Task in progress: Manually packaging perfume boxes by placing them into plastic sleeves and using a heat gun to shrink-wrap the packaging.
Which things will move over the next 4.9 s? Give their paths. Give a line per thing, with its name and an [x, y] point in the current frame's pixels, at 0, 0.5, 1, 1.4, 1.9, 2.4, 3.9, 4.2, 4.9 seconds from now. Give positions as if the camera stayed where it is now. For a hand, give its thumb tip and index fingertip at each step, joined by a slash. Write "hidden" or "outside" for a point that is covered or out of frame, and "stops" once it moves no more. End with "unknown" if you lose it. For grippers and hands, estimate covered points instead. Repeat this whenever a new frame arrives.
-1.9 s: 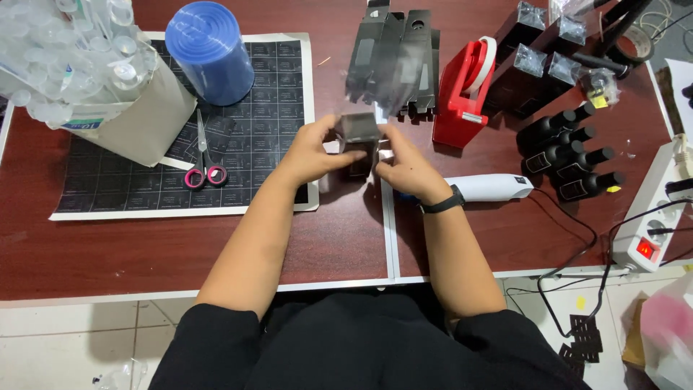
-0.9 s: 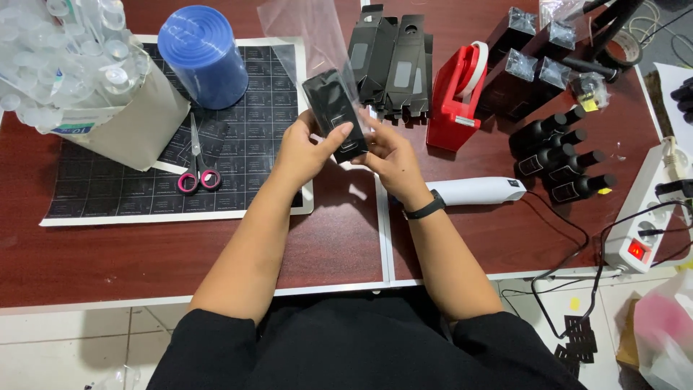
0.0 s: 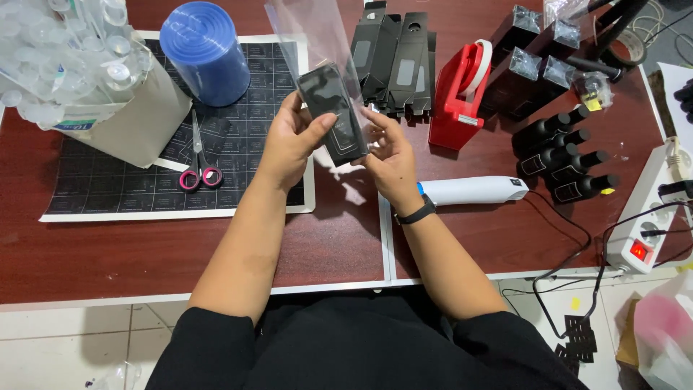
black perfume box in clear plastic sleeve: [334, 114] [344, 105] [353, 104] [355, 107] [359, 106] [342, 99] [348, 99] [344, 99] [350, 118]
left hand: [334, 114]/[321, 89] [354, 130]/[334, 98] [351, 132]/[332, 89] [359, 145]/[335, 92] [364, 149]/[344, 98] [354, 134]/[331, 95] [359, 137]/[335, 93] [357, 137]/[332, 93] [345, 158]/[337, 108]
right hand: [348, 154]/[368, 107] [357, 144]/[374, 113] [358, 149]/[385, 116] [355, 152]/[383, 125] [362, 150]/[389, 131] [365, 143]/[376, 129] [360, 148]/[377, 125] [354, 149]/[373, 121] [337, 157]/[352, 101]

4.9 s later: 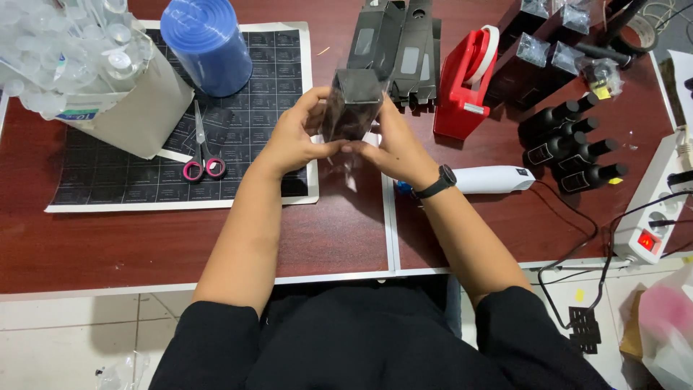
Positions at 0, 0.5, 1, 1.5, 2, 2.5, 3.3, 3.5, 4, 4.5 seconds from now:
black perfume box in clear plastic sleeve: [353, 106] [361, 143] [353, 136] [358, 132] [352, 135] [347, 133] [350, 133] stops
left hand: [348, 146]/[339, 96] [351, 153]/[349, 115] [344, 166]/[341, 125] [349, 178]/[339, 141] [351, 177]/[335, 140] [354, 167]/[347, 127] [357, 159]/[355, 110] [355, 160]/[355, 112] [355, 162]/[357, 113] [348, 162]/[346, 100]
right hand: [340, 145]/[355, 88] [346, 155]/[363, 116] [354, 155]/[366, 122] [354, 158]/[364, 118] [356, 161]/[377, 85] [348, 151]/[346, 110] [351, 144]/[343, 125] [355, 139]/[349, 125] [362, 140]/[374, 138] [384, 122]/[384, 117]

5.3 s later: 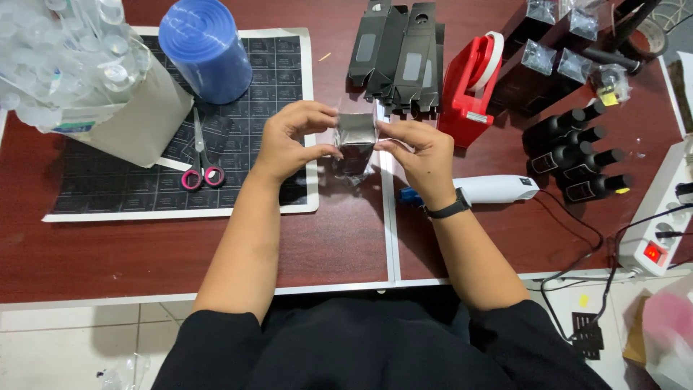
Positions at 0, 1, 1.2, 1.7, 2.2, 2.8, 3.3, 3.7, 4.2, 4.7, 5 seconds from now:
left hand: [345, 151]/[335, 122] [337, 143]/[331, 125] [339, 145]/[334, 127] [342, 149]/[340, 128] [344, 149]/[344, 129] [347, 147]/[353, 130] stops
right hand: [376, 139]/[379, 122] [376, 142]/[365, 136] [376, 141]/[366, 136] [376, 143]/[366, 137] [377, 143]/[365, 137] [375, 144]/[365, 136] [374, 149]/[358, 140] [376, 147]/[357, 142] [373, 150]/[362, 139] [370, 147]/[367, 125] [369, 152]/[362, 125]

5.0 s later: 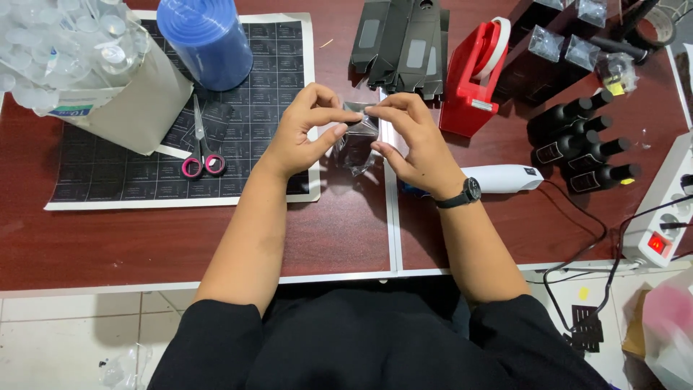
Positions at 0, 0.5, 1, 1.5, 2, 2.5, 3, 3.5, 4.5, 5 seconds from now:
left hand: [347, 125]/[358, 116] [341, 121]/[357, 113] [333, 117]/[353, 114] [333, 120]/[355, 119] [341, 123]/[359, 124] [353, 137]/[358, 130] [363, 141]/[356, 134] [364, 136]/[355, 138] [357, 129]/[348, 94] [357, 133]/[356, 98]
right hand: [373, 139]/[367, 110] [373, 139]/[367, 111] [372, 141]/[364, 123] [373, 142]/[359, 128] [373, 143]/[363, 131] [372, 143]/[365, 121] [369, 139]/[367, 128] [371, 131]/[368, 128] [368, 127]/[368, 125] [365, 126]/[380, 98]

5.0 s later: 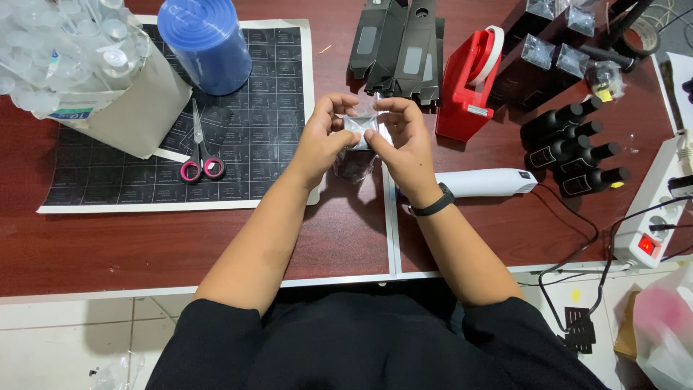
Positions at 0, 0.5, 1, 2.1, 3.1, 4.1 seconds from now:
left hand: [356, 137]/[356, 102] [361, 120]/[359, 108] [363, 124]/[359, 114] [352, 127]/[354, 120] [352, 137]/[348, 127] [349, 144]/[351, 136]
right hand: [365, 130]/[380, 103] [361, 134]/[372, 103] [361, 137]/[369, 113] [362, 139]/[364, 122] [362, 136]/[363, 126] [363, 137]/[361, 130]

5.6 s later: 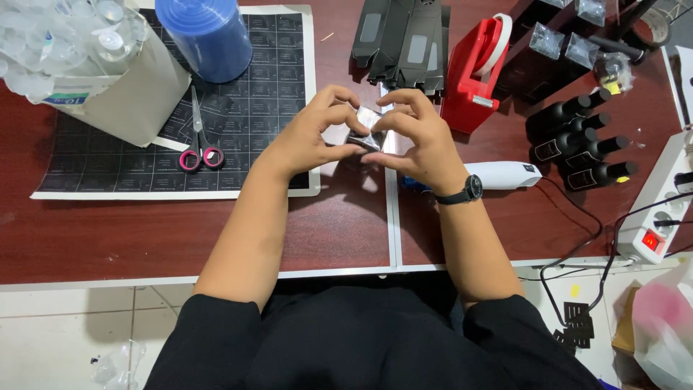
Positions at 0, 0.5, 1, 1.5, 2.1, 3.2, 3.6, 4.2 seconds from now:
black perfume box in clear plastic sleeve: [364, 132] [376, 134] [376, 135] [379, 133] [375, 136] [375, 134] [375, 137] [372, 139]
small strip of clear tape: hidden hidden hidden hidden hidden [481, 104] [476, 110] [460, 117]
left hand: [362, 151]/[361, 132] [383, 160]/[373, 137] [376, 159]/[375, 140] [373, 157]/[376, 139] [374, 156]/[377, 140] [372, 155]/[373, 138] [372, 156]/[375, 140] [371, 159]/[373, 146]
right hand: [364, 152]/[375, 131] [377, 146]/[381, 128] [381, 147]/[384, 117] [380, 152]/[389, 101] [496, 90]/[494, 93] [485, 102]/[482, 110] [474, 110]/[473, 118] [463, 112]/[466, 106]

